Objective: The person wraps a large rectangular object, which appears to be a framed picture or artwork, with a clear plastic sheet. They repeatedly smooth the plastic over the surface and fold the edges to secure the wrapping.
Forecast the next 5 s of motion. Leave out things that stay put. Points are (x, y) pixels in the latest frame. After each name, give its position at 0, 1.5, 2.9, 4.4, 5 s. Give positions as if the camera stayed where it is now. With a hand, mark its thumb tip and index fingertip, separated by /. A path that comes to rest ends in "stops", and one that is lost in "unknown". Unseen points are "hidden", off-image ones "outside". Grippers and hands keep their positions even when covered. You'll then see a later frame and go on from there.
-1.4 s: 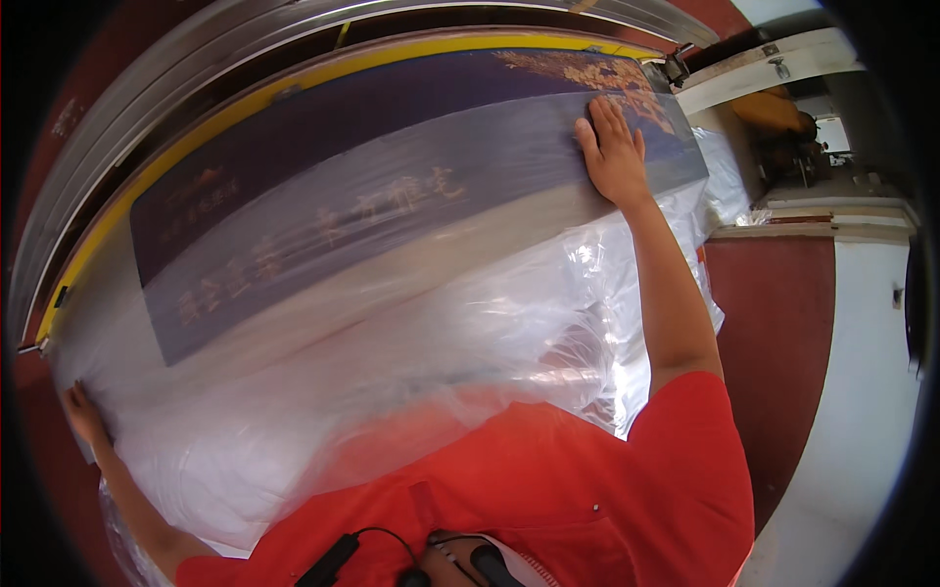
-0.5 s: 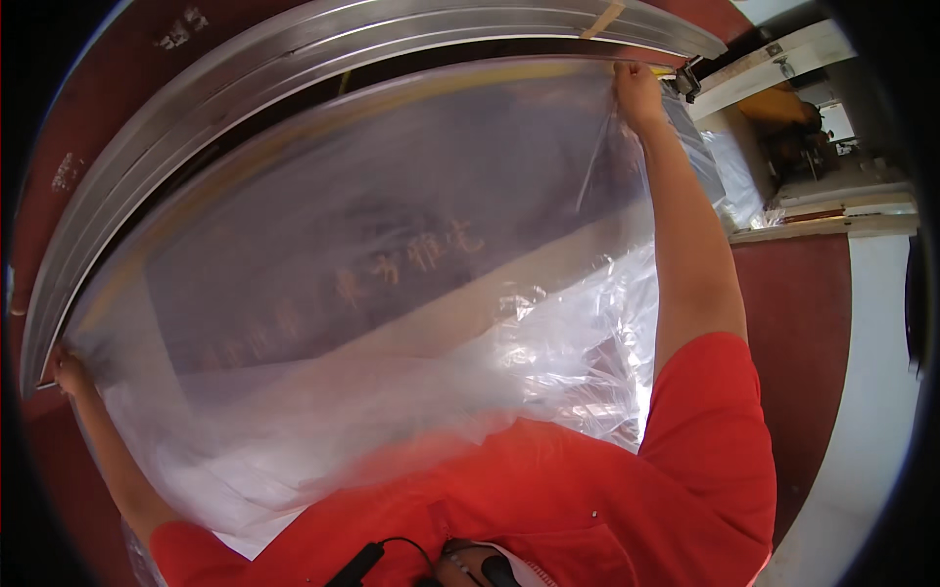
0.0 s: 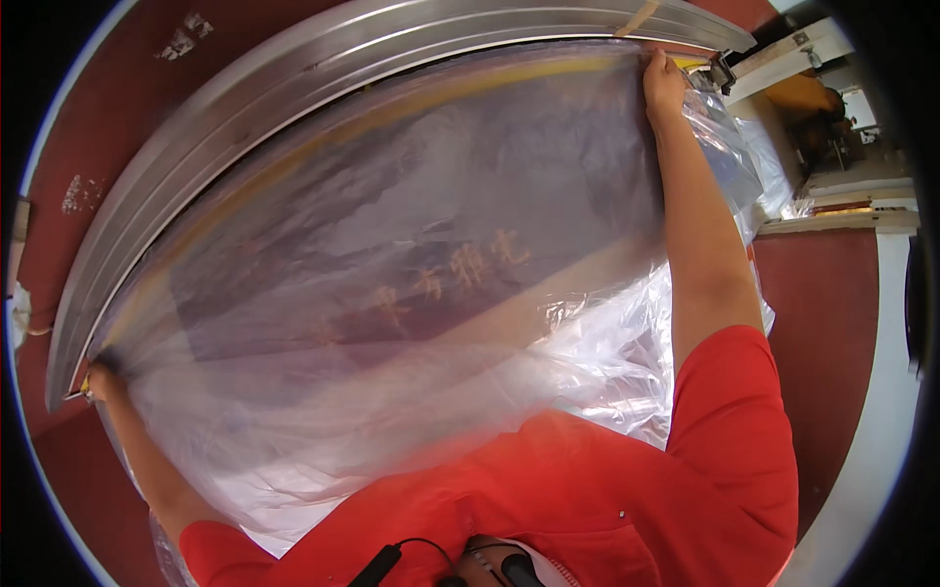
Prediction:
large clear plastic sheet: (397, 279) (491, 358) (496, 288) (299, 453) (286, 478)
left hand: (96, 366)/(89, 362) (536, 152)/(513, 173) (116, 347)/(107, 345) (119, 408)/(121, 411) (117, 406)/(122, 402)
right hand: (659, 51)/(654, 58) (533, 350)/(549, 280) unknown

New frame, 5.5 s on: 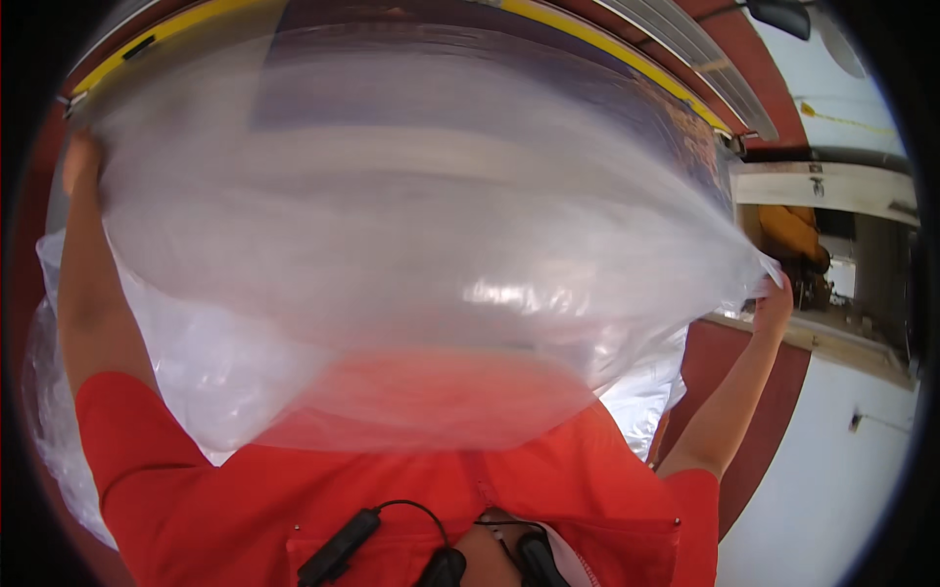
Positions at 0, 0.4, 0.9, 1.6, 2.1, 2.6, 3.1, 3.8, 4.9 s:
large clear plastic sheet: (411, 242) (478, 205) (442, 195) (425, 197) (413, 199) (337, 190) (307, 185) (427, 139) (410, 140)
left hand: (86, 131)/(80, 136) (84, 135)/(79, 142) (76, 147)/(71, 160) (43, 199)/(44, 187) (34, 233)/(41, 225) (99, 133)/(90, 152) (82, 120)/(89, 130) (122, 37)/(114, 53) (87, 87)/(84, 83)
right hand: (762, 266)/(753, 255) (811, 267)/(816, 270) (660, 167)/(672, 140) (605, 122)/(622, 100) (623, 90)/(627, 91) (640, 105)/(642, 103) (648, 105)/(648, 106) (677, 80)/(679, 90) (640, 63)/(633, 72)

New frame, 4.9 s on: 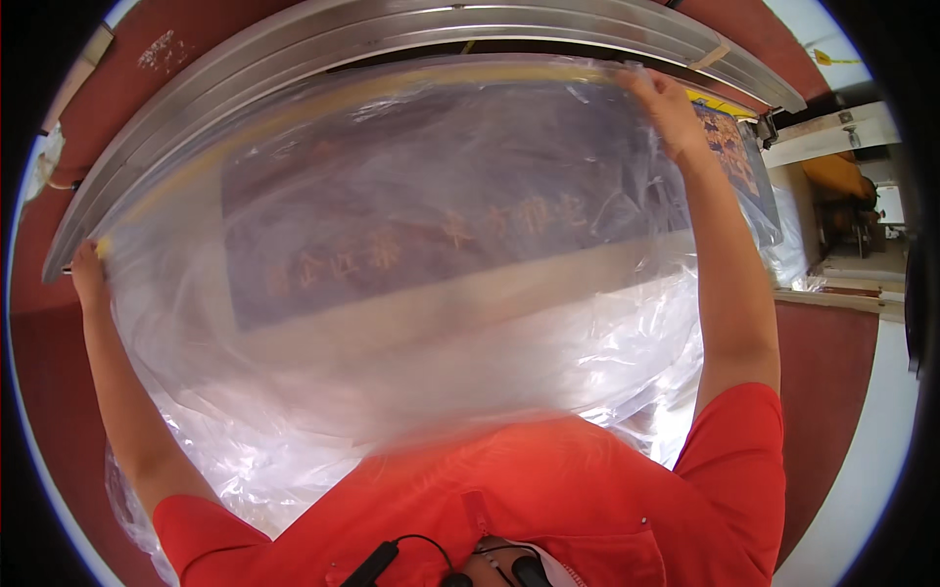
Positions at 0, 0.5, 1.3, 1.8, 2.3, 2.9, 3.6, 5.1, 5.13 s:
large clear plastic sheet: (404, 257) (443, 287) (420, 315) (413, 300) (503, 344) (496, 351) (442, 295) (403, 379) (402, 380)
left hand: (96, 247)/(92, 241) (387, 98)/(369, 102) (149, 231)/(142, 241) (151, 215)/(144, 222) (153, 214)/(146, 219) (153, 216)/(147, 220) (154, 237)/(150, 238) (131, 344)/(134, 351) (128, 350)/(134, 353)
right hand: (633, 81)/(631, 91) (569, 107)/(566, 112) (717, 227)/(724, 216) (727, 338)/(719, 332) (745, 349)/(741, 331) (812, 308)/(789, 294) (677, 300)/(673, 276) (606, 185)/(620, 178) (606, 186)/(620, 179)

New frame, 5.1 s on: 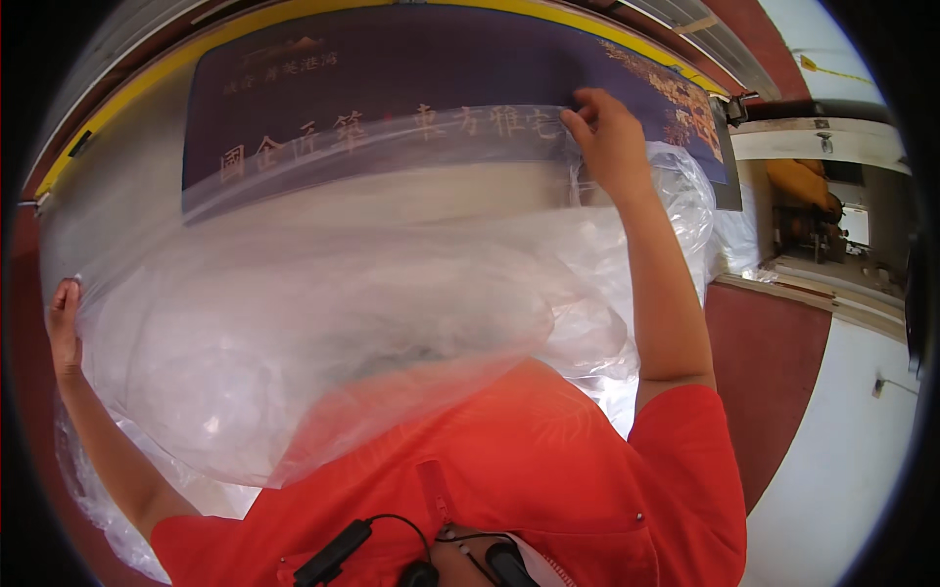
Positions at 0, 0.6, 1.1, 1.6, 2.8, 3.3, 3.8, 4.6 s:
large clear plastic sheet: (352, 286) (355, 197) (356, 177) (361, 176) (401, 394) (431, 256) (445, 203) (288, 283)
left hand: (72, 280)/(77, 284) (91, 112)/(98, 122) (92, 124)/(90, 135) (100, 96)/(109, 100) (427, 237)/(423, 227) unknown
right hand: (574, 111)/(588, 108) (611, 33)/(616, 42) (621, 25)/(612, 33) (616, 23)/(610, 31) (465, 269)/(460, 242) (509, 293)/(510, 275) unknown

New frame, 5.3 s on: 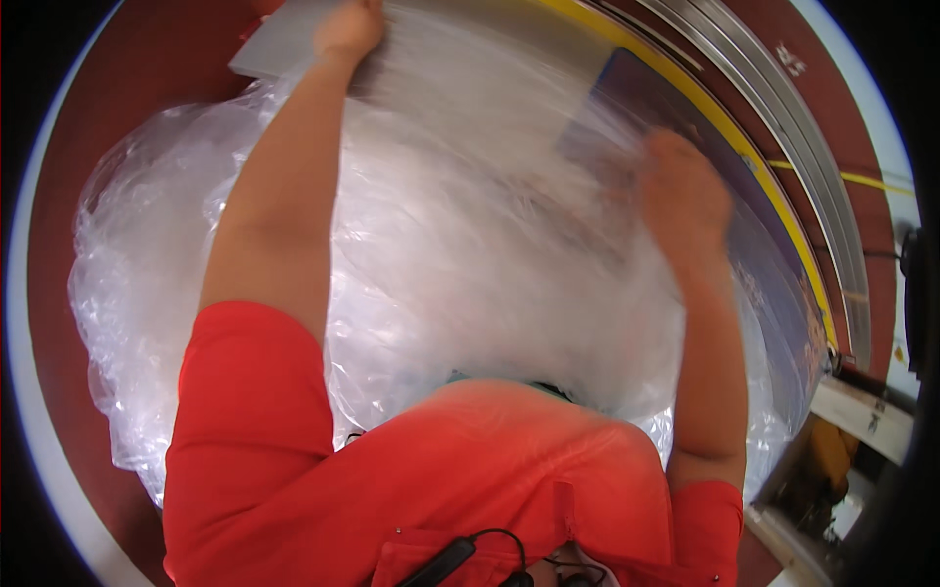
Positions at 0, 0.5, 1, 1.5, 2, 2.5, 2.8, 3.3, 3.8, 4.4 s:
large clear plastic sheet: (485, 242) (637, 302) (605, 285) (653, 291) (643, 280) (651, 253) (640, 243) (640, 251) (624, 237) (688, 325)
left hand: outside/(367, 6) outside (358, 0)/outside (349, 3)/(338, 6) (239, 13)/(256, 9) outside outside outside outside (739, 244)/(727, 235)
right hand: (663, 168)/(665, 161) (815, 470)/(817, 459) unknown

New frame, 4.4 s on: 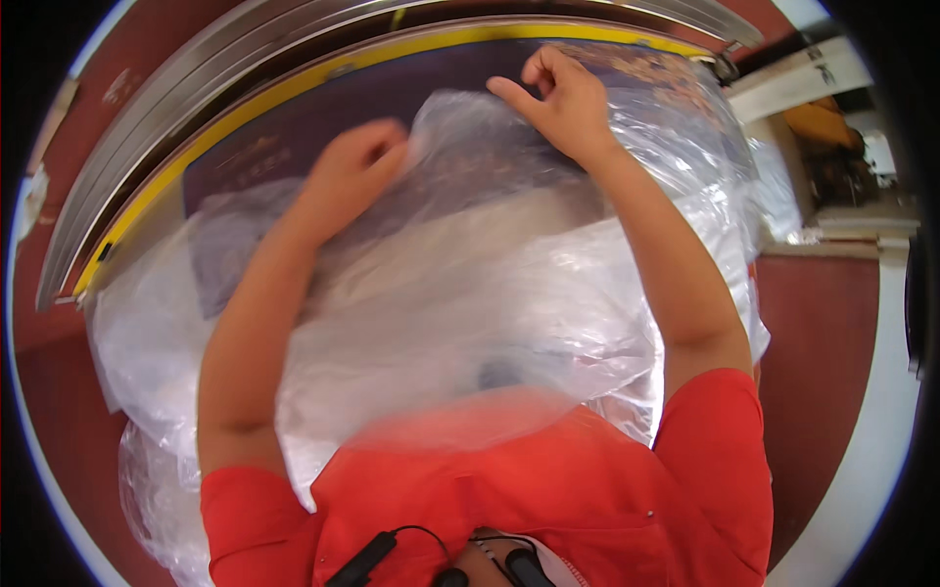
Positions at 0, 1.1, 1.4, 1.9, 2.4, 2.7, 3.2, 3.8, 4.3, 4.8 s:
large clear plastic sheet: (441, 279) (367, 301) (336, 280) (364, 243) (353, 263) (348, 257) (277, 303) (275, 423) (271, 506) (271, 506)
left hand: (395, 157)/(379, 167) (123, 382)/(126, 376) (87, 296)/(94, 294) (116, 211)/(126, 223) (111, 227)/(122, 217) (108, 136)/(116, 135) (465, 391)/(479, 338) (316, 506)/(306, 491) (386, 557)/(392, 556) outside
right hand: (513, 82)/(536, 83) (555, 55)/(574, 57) (578, 37)/(576, 54) (585, 23)/(589, 47) (620, 28)/(613, 44) (585, 19)/(585, 33) (692, 132)/(679, 110) (601, 147)/(624, 119) (581, 145)/(602, 114) (579, 149)/(602, 119)

